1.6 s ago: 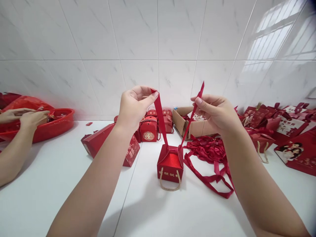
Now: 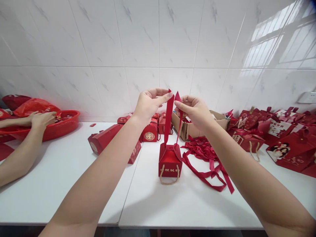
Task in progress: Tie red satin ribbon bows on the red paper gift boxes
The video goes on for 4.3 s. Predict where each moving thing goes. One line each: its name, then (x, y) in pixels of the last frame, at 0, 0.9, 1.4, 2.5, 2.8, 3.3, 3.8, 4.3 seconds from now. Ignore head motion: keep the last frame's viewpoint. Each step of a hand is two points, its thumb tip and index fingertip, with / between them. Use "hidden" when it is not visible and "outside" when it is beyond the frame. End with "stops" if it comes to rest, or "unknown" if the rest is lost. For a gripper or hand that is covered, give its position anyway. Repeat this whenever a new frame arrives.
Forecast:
red satin ribbon: (168, 125) (171, 119) (167, 129) (168, 146) (169, 154) (170, 152) (175, 153) (174, 146)
left hand: (174, 93)/(170, 94) (166, 102)/(166, 106) (172, 127)/(175, 124) (131, 147)/(130, 145) (124, 164)/(124, 164) (166, 153)/(167, 152) (170, 155)/(174, 153) (170, 155)/(173, 157)
right hand: (175, 102)/(177, 106) (177, 108)/(176, 114) (181, 129)/(174, 134) (203, 145)/(210, 154) (213, 157)/(220, 164) (176, 147)/(181, 156) (183, 152)/(187, 161) (177, 142)/(178, 148)

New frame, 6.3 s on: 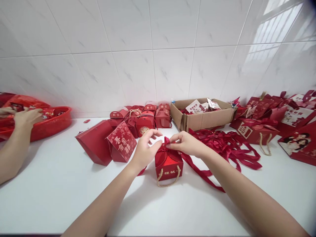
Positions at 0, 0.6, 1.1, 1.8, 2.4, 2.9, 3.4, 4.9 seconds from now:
small red gift box with gold rope handles: (169, 163) (169, 165) (169, 165) (166, 166) (165, 167) (165, 166) (164, 166) (165, 171)
red satin ribbon: (167, 144) (161, 146) (166, 144) (164, 148) (162, 148) (163, 147) (162, 148) (164, 153)
left hand: (160, 141)/(161, 138) (161, 143)/(152, 152) (163, 140)/(160, 138) (163, 149)/(162, 148) (162, 148)/(161, 148) (160, 149)/(162, 150) (159, 147)/(156, 147) (159, 153)/(162, 154)
right hand: (167, 147)/(169, 152) (166, 148)/(164, 152) (164, 148)/(168, 153) (164, 147)/(163, 145) (166, 152)/(161, 153) (168, 146)/(167, 151) (165, 150)/(165, 155) (164, 146)/(162, 140)

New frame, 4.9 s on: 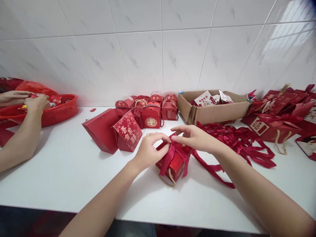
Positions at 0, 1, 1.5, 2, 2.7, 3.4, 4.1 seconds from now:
red satin ribbon: (172, 145) (171, 145) (171, 150) stops
left hand: (167, 144)/(170, 145) (164, 142)/(168, 144) (165, 141)/(168, 143) (168, 147)/(172, 147) (160, 146)/(164, 149) (163, 145)/(170, 143) (165, 143)/(164, 146)
right hand: (173, 138)/(170, 131) (175, 148)/(172, 147) (177, 153)/(169, 157) (177, 152)/(169, 157) (178, 152)/(169, 157) (178, 152)/(168, 157) (178, 151)/(169, 154)

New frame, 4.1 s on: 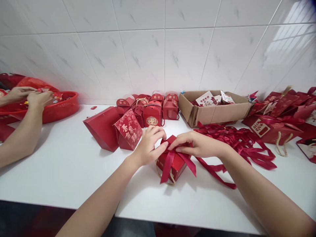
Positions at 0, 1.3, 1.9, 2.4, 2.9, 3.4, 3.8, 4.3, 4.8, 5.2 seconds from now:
red satin ribbon: (172, 150) (178, 151) stops
left hand: (166, 142)/(165, 144) (178, 150)/(168, 152) (179, 150)/(173, 152) (179, 150)/(172, 152) (179, 149)/(172, 152) (178, 149)/(169, 152) (178, 148)/(167, 152) (178, 147)/(167, 151) (179, 149)/(167, 151) (177, 148)/(165, 151)
right hand: (179, 150)/(170, 153) (182, 142)/(181, 144) (188, 130)/(190, 136) (187, 146)/(183, 145) (184, 145)/(178, 146) (180, 143)/(173, 141) (183, 140)/(178, 142) (182, 142)/(183, 141) (186, 140)/(186, 138) (186, 140)/(186, 139)

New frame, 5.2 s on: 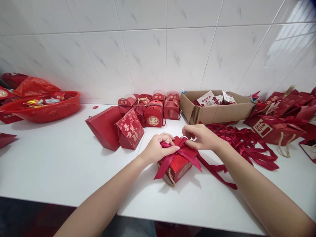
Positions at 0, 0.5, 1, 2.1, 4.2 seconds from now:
left hand: (179, 148)/(166, 150) (178, 149)/(163, 148) (178, 150)/(164, 148) (156, 126)/(169, 128) (174, 139)/(178, 135)
right hand: (188, 140)/(188, 139) (191, 141)/(190, 140) (190, 143)/(190, 142) (200, 163)/(189, 143) unknown

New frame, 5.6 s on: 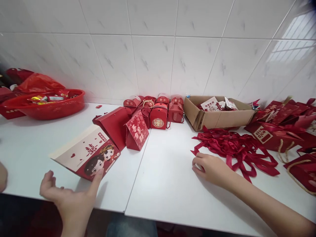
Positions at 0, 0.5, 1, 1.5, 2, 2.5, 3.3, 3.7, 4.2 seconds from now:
cream and red gift box with cartoon couple: (90, 154) (123, 148) (155, 143) (187, 138) (210, 142) stops
shallow open cardboard box: (219, 113) (219, 112) (226, 113) (232, 115) (238, 112) (239, 110) (237, 112) stops
right hand: (198, 169)/(198, 172) (211, 107)/(208, 106) (218, 124)/(210, 124) (215, 121)/(205, 119) (228, 135)/(215, 132) (222, 106)/(216, 105) (210, 110)/(208, 111) (221, 105)/(216, 105) (216, 116)/(215, 114)

